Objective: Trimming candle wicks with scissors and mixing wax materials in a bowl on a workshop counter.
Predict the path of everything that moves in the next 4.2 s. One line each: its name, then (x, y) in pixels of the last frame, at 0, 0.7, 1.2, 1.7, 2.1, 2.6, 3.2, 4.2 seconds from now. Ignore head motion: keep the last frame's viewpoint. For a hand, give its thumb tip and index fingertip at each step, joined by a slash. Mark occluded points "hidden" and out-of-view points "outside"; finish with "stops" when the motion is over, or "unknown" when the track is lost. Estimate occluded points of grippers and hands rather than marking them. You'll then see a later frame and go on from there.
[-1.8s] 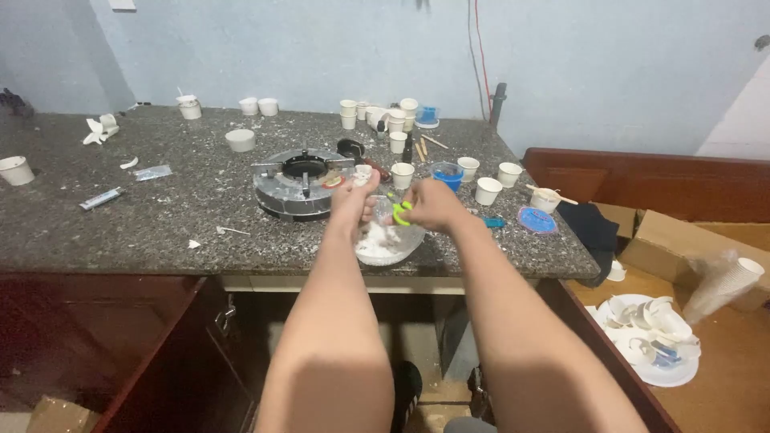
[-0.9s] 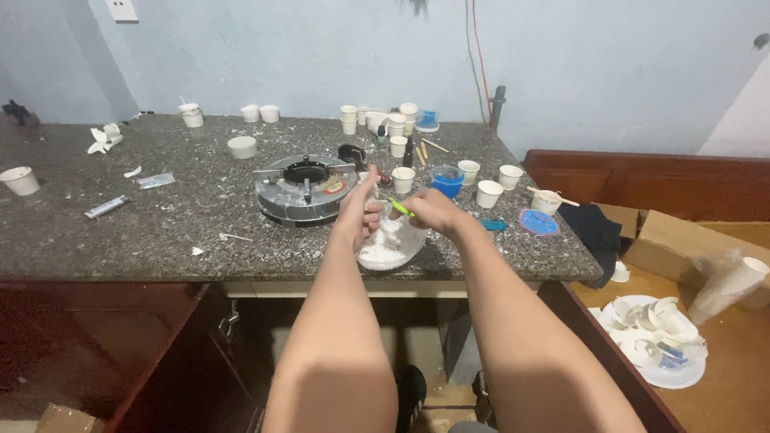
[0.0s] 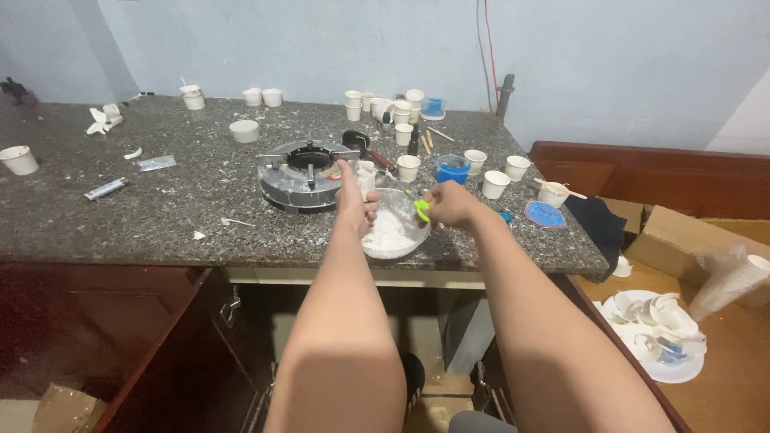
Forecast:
green-handled scissors: (417, 206) (410, 192) (403, 205) (415, 193) (399, 193) (405, 201) (401, 197) (409, 199)
left hand: (337, 158)/(367, 179) (392, 163)/(378, 169) (381, 173)/(362, 182) (336, 162)/(365, 177) (360, 154)/(375, 174) (384, 159)/(371, 179) (385, 161)/(377, 176) (338, 168)/(369, 189)
right hand: (419, 220)/(416, 215) (406, 201)/(416, 208) (406, 212)/(398, 200) (408, 202)/(408, 202) (399, 198)/(398, 189) (406, 212)/(413, 201) (405, 206)/(401, 209) (416, 211)/(420, 218)

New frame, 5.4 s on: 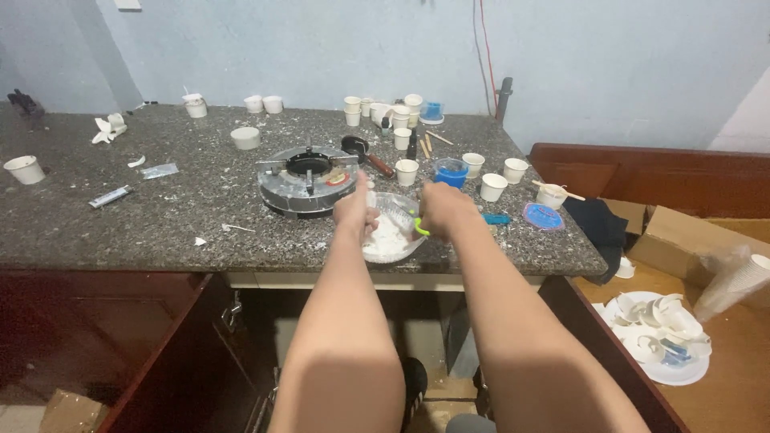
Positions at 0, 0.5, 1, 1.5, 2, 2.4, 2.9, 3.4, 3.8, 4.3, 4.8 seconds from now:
green-handled scissors: (415, 220) (403, 211) (407, 210) (408, 212) (403, 220) (412, 223) (419, 221) (420, 211) (411, 205) (409, 210) (416, 209)
white molded wax candle: (368, 195) (373, 186) (380, 183) (375, 183) (377, 191) (369, 188) (374, 196) (376, 199) (378, 195) (380, 200) (375, 195)
left hand: (362, 173)/(360, 195) (349, 164)/(373, 187) (399, 177)/(390, 182) (394, 174)/(374, 179) (403, 184)/(371, 201) (348, 175)/(368, 189) (368, 190)/(364, 191) (380, 182)/(376, 206) (367, 180)/(378, 196) (376, 193)/(377, 203) (360, 189)/(377, 200)
right hand: (426, 229)/(425, 220) (393, 223)/(401, 224) (409, 216)/(414, 221) (412, 219)/(411, 217) (423, 214)/(419, 208) (417, 226)/(415, 236) (427, 230)/(425, 218) (430, 220)/(426, 207) (416, 219)/(413, 210) (426, 219)/(420, 217) (430, 215)/(427, 215)

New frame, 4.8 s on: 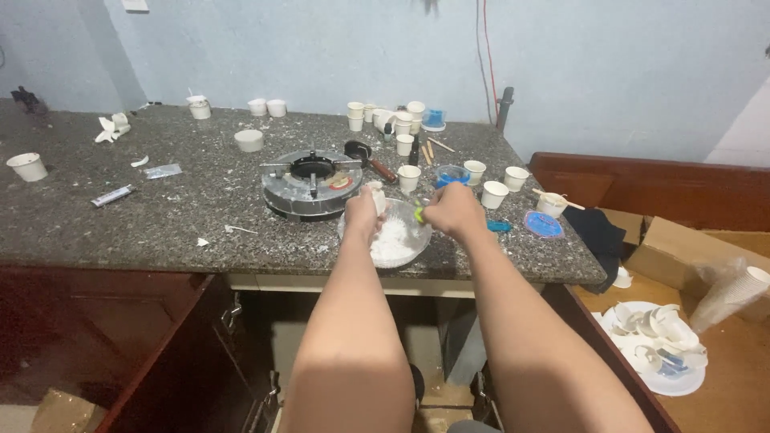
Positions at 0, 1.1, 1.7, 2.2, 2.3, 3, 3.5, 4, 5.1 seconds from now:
green-handled scissors: (417, 212) (414, 206) (414, 206) (409, 208) (409, 212) (409, 214) (399, 208) (404, 203) (404, 211)
left hand: (363, 191)/(378, 202) (386, 159)/(391, 182) (403, 188)/(388, 184) (410, 187)/(385, 186) (409, 187)/(382, 183) (393, 188)/(367, 197) (341, 170)/(385, 188) (384, 167)/(388, 179) (407, 182)/(392, 189)
right hand: (431, 218)/(428, 218) (409, 213)/(417, 221) (412, 213)/(422, 223) (412, 213)/(417, 203) (416, 218)/(418, 202) (406, 222)/(416, 203) (399, 211)/(401, 204) (402, 210)/(408, 220) (403, 221)/(408, 204)

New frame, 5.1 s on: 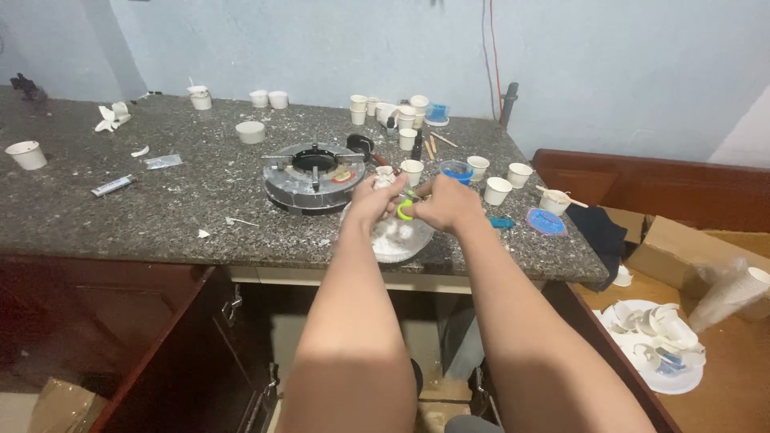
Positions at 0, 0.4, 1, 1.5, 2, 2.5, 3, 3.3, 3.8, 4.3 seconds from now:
white molded wax candle: (384, 179) (384, 190) (365, 193) (369, 191) (372, 191) (373, 188) (375, 189) (385, 190) (384, 179) (383, 182)
left hand: (408, 176)/(393, 184) (409, 184)/(392, 200) (331, 176)/(378, 199) (342, 174)/(376, 198) (361, 186)/(374, 196) (365, 183)/(369, 184) (353, 179)/(373, 194) (391, 162)/(394, 179) (403, 175)/(391, 182) (410, 186)/(400, 183)
right hand: (404, 216)/(409, 199) (421, 221)/(418, 204) (408, 220)/(405, 210) (401, 221)/(401, 212) (397, 219)/(394, 219) (406, 219)/(405, 225) (402, 217)/(403, 223) (411, 213)/(406, 214) (407, 210)/(405, 208) (414, 211)/(410, 212)

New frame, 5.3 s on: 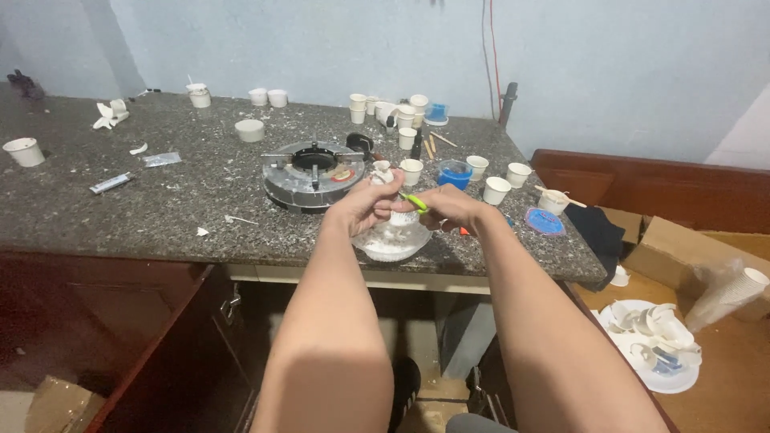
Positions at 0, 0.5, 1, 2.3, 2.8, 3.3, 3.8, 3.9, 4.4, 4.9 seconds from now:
white molded wax candle: (381, 176) (383, 178) (387, 179) (373, 184) (364, 183) (366, 183) (370, 184) (372, 182) (367, 185) (359, 182)
left hand: (405, 179)/(398, 182) (405, 178)/(398, 180) (411, 180)/(403, 178) (363, 161)/(381, 185) (333, 159)/(377, 172) (343, 162)/(373, 185) (348, 160)/(380, 180) (358, 155)/(373, 173) (340, 164)/(377, 186) (337, 161)/(368, 187)
right hand: (403, 205)/(405, 211) (405, 211)/(409, 219) (402, 223)/(407, 210) (426, 218)/(430, 206) (403, 215)/(398, 202) (419, 221)/(410, 212) (419, 220)/(402, 211) (416, 216)/(405, 205) (415, 214)/(403, 207) (414, 214)/(411, 207)

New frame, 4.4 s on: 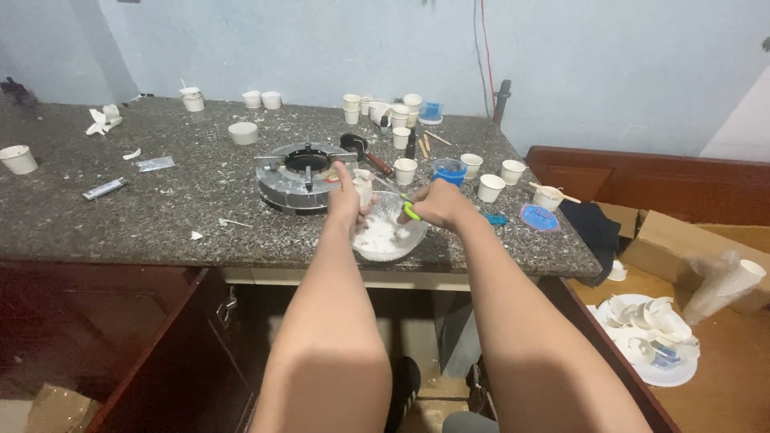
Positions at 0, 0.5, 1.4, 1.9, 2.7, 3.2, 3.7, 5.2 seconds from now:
left hand: (334, 166)/(372, 188) (332, 163)/(363, 189) (338, 154)/(385, 174) (352, 165)/(380, 190) (396, 176)/(381, 184) (390, 172)/(381, 189) (376, 160)/(382, 177) (404, 189)/(383, 189)
right hand: (411, 215)/(399, 208) (410, 214)/(407, 208) (401, 222)/(390, 213) (417, 215)/(410, 209) (393, 227)/(403, 227) (395, 224)/(399, 222) (409, 229)/(412, 226) (420, 220)/(415, 215)

